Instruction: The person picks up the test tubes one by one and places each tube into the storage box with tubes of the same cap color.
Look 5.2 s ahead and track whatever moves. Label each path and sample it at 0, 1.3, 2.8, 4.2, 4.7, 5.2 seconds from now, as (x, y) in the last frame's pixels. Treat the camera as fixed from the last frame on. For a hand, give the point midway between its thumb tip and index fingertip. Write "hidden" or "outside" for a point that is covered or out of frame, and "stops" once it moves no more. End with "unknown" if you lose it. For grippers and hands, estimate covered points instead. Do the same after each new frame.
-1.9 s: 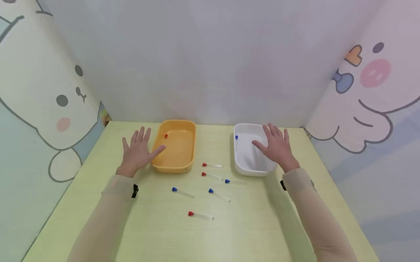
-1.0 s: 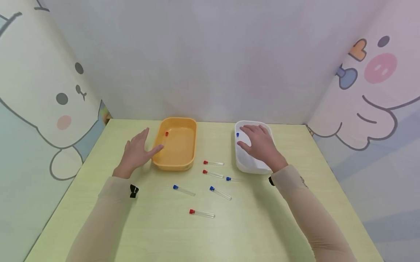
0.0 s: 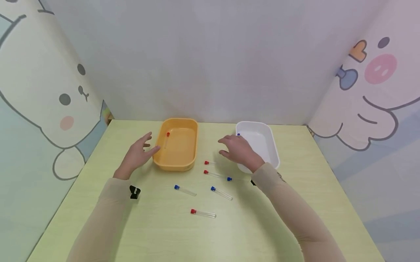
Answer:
red-capped test tube: (214, 164) (214, 164) (213, 153) (199, 136) (194, 133) (189, 130)
left hand: (152, 140) (154, 145) stops
right hand: (219, 148) (210, 162) (210, 155) (194, 132) (189, 130) (186, 125)

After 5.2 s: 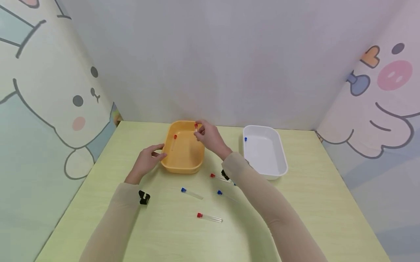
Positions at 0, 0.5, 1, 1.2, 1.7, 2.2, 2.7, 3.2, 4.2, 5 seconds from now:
red-capped test tube: (197, 132) (193, 131) (187, 130) (185, 131) (184, 133) (181, 136) (180, 138) (179, 141) (176, 144) (176, 144)
right hand: (194, 128) (191, 127) (186, 126) (184, 127) (183, 129) (181, 132) (180, 135) stops

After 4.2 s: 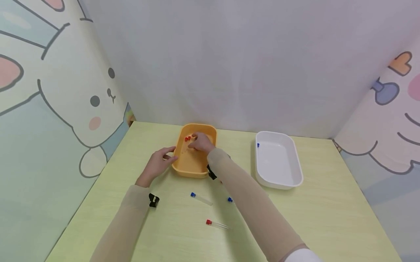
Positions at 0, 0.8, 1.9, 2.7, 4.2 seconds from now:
right hand: (189, 142) (190, 140) (204, 136) (222, 146) (228, 170)

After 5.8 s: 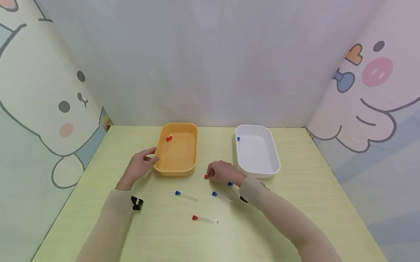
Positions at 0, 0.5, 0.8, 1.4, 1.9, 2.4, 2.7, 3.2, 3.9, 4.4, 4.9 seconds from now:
red-capped test tube: (215, 178) (214, 173) (213, 168) (209, 158) (201, 147) (192, 141) (187, 138) (179, 137) (171, 137) (170, 139) (171, 143)
right hand: (209, 180) (209, 175) (207, 171) (203, 160) (194, 149) (185, 141) (181, 138) (173, 134) (167, 131) (168, 134) (171, 137)

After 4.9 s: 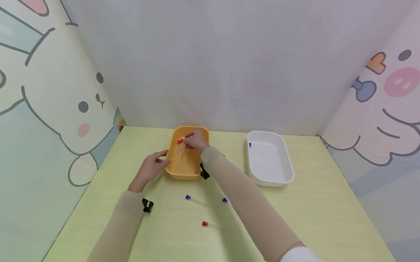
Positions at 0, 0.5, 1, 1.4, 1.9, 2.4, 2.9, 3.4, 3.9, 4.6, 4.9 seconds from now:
right hand: (183, 140) (185, 144) (185, 144) (185, 144) (186, 139) (190, 143) (199, 146) (210, 159) (216, 170) (214, 201) (213, 214)

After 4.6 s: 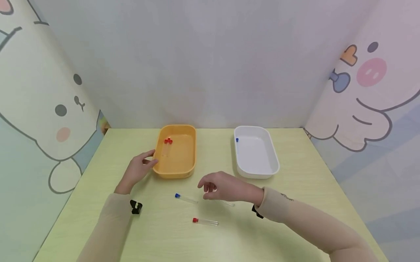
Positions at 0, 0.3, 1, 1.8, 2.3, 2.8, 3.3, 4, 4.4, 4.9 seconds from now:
red-capped test tube: (205, 221) (205, 221) (205, 221) (205, 222) (204, 213) (201, 202) (200, 193) (197, 171) (191, 159) (185, 145)
right hand: (202, 197) (202, 210) (204, 224) (203, 227) (201, 218) (199, 205) (196, 194) (192, 170) (186, 158) (181, 143)

